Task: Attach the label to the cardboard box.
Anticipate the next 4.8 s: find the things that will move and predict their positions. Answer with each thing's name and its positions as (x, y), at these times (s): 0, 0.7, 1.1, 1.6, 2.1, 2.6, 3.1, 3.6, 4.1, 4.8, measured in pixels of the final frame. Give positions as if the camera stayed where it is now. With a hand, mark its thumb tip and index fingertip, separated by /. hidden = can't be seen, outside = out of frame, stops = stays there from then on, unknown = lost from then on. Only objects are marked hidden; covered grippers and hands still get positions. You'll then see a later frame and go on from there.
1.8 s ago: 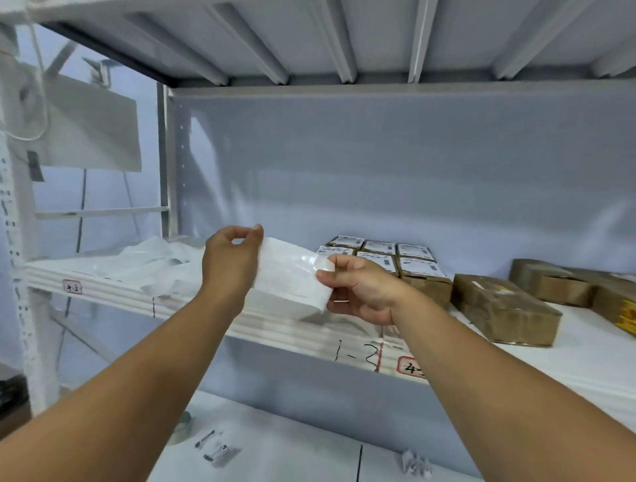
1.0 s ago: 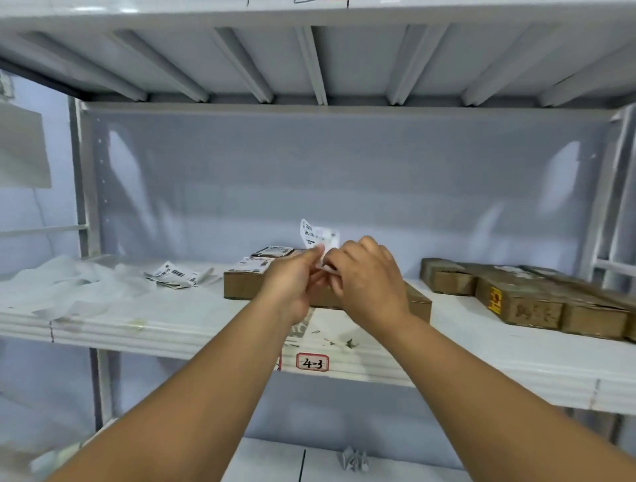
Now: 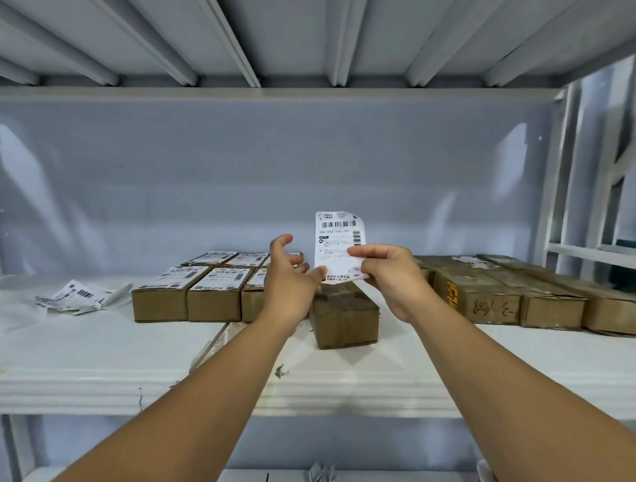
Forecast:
white shipping label: (340, 246) (340, 275) (345, 277) (342, 274) (342, 270) (335, 273) (336, 274) (336, 273) (334, 280) (332, 281)
left hand: (324, 264)/(297, 231) (325, 290)/(330, 290) (332, 298)/(336, 289) (331, 298)/(331, 284) (319, 289)/(330, 282) (325, 290)/(331, 295) (327, 298)/(332, 306) (332, 305)/(330, 314) (342, 307)/(331, 311) (344, 312)/(347, 311)
right hand: (363, 271)/(346, 255) (362, 291)/(347, 278) (365, 290)/(350, 278) (362, 294)/(347, 278) (363, 295)/(347, 274) (355, 297)/(342, 275) (354, 299)/(341, 276) (355, 296)/(339, 277) (348, 295)/(333, 291) (355, 292)/(346, 300)

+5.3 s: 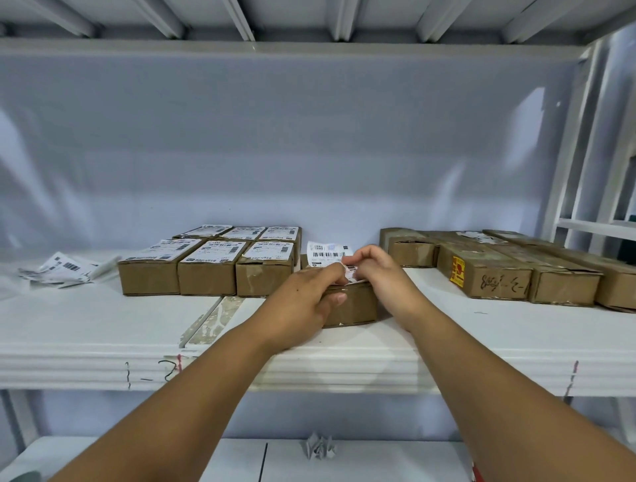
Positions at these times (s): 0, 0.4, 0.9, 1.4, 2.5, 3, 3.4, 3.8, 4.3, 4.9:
white shipping label: (330, 258) (342, 272) (344, 271) (343, 270) (337, 273) (337, 260) (340, 249) (322, 237) (317, 234) (312, 232)
small brown cardboard box: (350, 301) (350, 301) (350, 301) (350, 301) (337, 298) (339, 284) (339, 268) (319, 251) (315, 248) (308, 243)
left hand: (343, 290)/(347, 279) (342, 253)/(339, 278) (345, 279)/(347, 265) (351, 278)/(333, 257) (331, 281)/(330, 271) (329, 278)/(328, 263) (301, 282)/(309, 267) (298, 241)/(288, 238) (305, 251)/(296, 246) (292, 250)/(294, 241)
right hand: (352, 268)/(347, 265) (350, 271)/(337, 263) (351, 273)/(337, 256) (345, 279)/(334, 257) (350, 292)/(332, 269) (347, 277)/(345, 266) (346, 262)/(345, 254) (331, 245)/(333, 239) (328, 250)/(326, 234) (310, 257)/(297, 246)

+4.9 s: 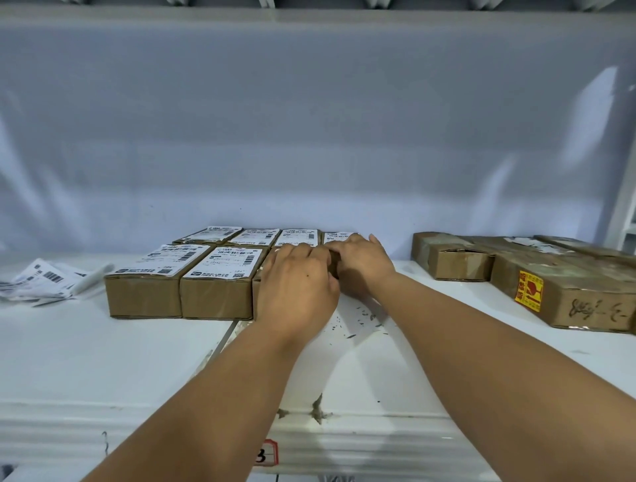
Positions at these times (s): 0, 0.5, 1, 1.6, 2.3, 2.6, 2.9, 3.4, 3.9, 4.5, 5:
small brown taped cardboard box: (451, 255) (451, 255) (451, 255) (435, 257) (420, 292) (383, 306) (366, 315) (392, 313) stops
white shipping label: (46, 278) (46, 278) (46, 278) (46, 278) (46, 278) (46, 278) (46, 278) (46, 278) (46, 278) (46, 273) (30, 256)
left hand: (324, 262)/(326, 251) (324, 266)/(325, 263) (331, 258)/(326, 247) (341, 283)/(349, 277) (377, 327)/(384, 296) (383, 343)/(382, 290) (360, 336)/(352, 287) (66, 299)/(78, 280) (5, 307)/(28, 289) (19, 299)/(23, 299) (19, 275)/(17, 281)
right hand: (337, 267)/(322, 253) (345, 271)/(341, 253) (373, 254)/(373, 224) (428, 264)/(431, 249) (407, 324)/(427, 283) (382, 369)/(388, 292) (384, 360)/(372, 287) (146, 327)/(108, 297) (42, 324)/(31, 342) (50, 313)/(58, 304) (40, 309)/(44, 277)

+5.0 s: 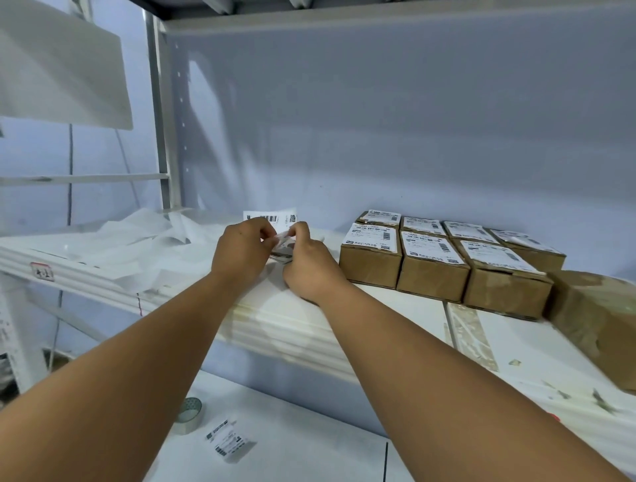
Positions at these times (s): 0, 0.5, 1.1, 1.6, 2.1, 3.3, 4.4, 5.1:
white shipping label: (271, 221) (283, 204) (281, 209) (278, 222) (277, 217) (379, 173) outside outside
left hand: (274, 234)/(271, 239) (270, 225)/(268, 230) (280, 234)/(280, 239) (276, 232)/(279, 230) (251, 185)/(249, 186) (373, 217)/(384, 200) outside (580, 222)/(626, 242)
right hand: (292, 262)/(290, 238) (287, 266)/(284, 266) (294, 233)/(282, 241) (299, 235)/(286, 249) (301, 246)/(291, 256) (384, 223)/(378, 215) outside outside

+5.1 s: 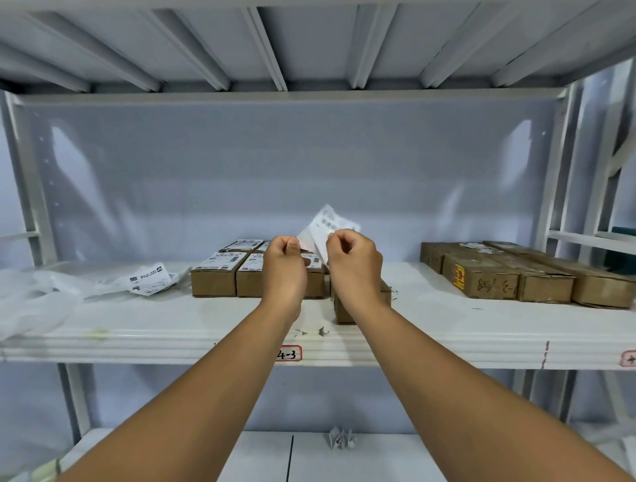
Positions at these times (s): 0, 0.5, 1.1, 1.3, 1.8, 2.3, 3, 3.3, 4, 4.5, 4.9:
white shipping label: (332, 226) (359, 245) (323, 211) (266, 214) (178, 244) (158, 265) (165, 252) (205, 236) (348, 237) (360, 263) (359, 265)
translucent white backing paper: (308, 241) (300, 257) (231, 231) (222, 228) (22, 259) (82, 281) stops
left hand: (289, 238)/(303, 245) (258, 274)/(264, 264) (215, 262)/(222, 262) (186, 262)/(196, 266) (63, 297)/(11, 273) (87, 306)/(77, 291) (147, 269)/(156, 248) (181, 262)/(192, 231) (337, 262)/(336, 236) (342, 283)/(346, 259) (346, 277)/(346, 260)
right hand: (335, 239)/(333, 259) (394, 234)/(380, 244) (306, 225)/(302, 229) (251, 237)/(248, 236) (161, 265)/(154, 246) (146, 288)/(141, 276) (157, 274)/(157, 245) (202, 249)/(203, 250) (363, 252)/(353, 235) (372, 281)/(362, 260) (371, 284)/(362, 262)

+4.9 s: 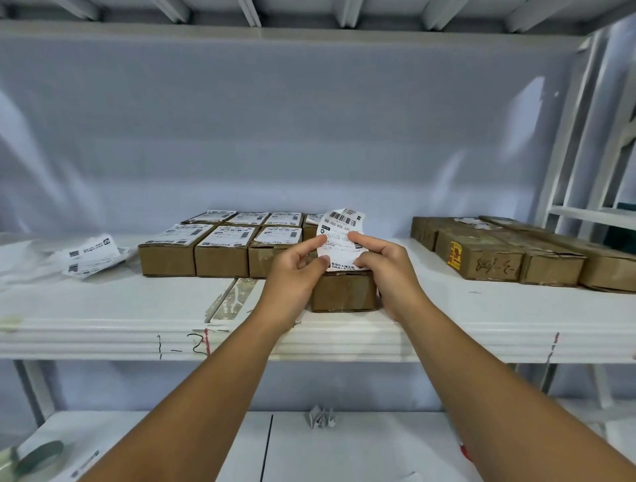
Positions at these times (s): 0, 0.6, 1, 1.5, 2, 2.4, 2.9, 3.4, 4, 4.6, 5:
white shipping label: (341, 241) (341, 240) (341, 239) (340, 236) (339, 238) (337, 242) (340, 248) (342, 254) (349, 263) (342, 259) (340, 258)
left hand: (325, 255)/(326, 234) (329, 258)/(326, 228) (323, 259)/(335, 236) (338, 269)/(342, 269) (337, 273)/(339, 275) (347, 271)/(343, 274) (345, 273)/(340, 269) (346, 269)/(342, 273) (347, 273)/(337, 266) (349, 269)/(339, 265) (349, 271)/(322, 262)
right hand: (355, 263)/(345, 237) (355, 262)/(348, 235) (354, 259)/(347, 231) (354, 259)/(336, 242) (350, 259)/(333, 247) (349, 261)/(328, 255) (365, 258)/(355, 245) (358, 252)/(343, 243) (340, 243)/(322, 243) (345, 258)/(335, 252) (351, 268)/(340, 253)

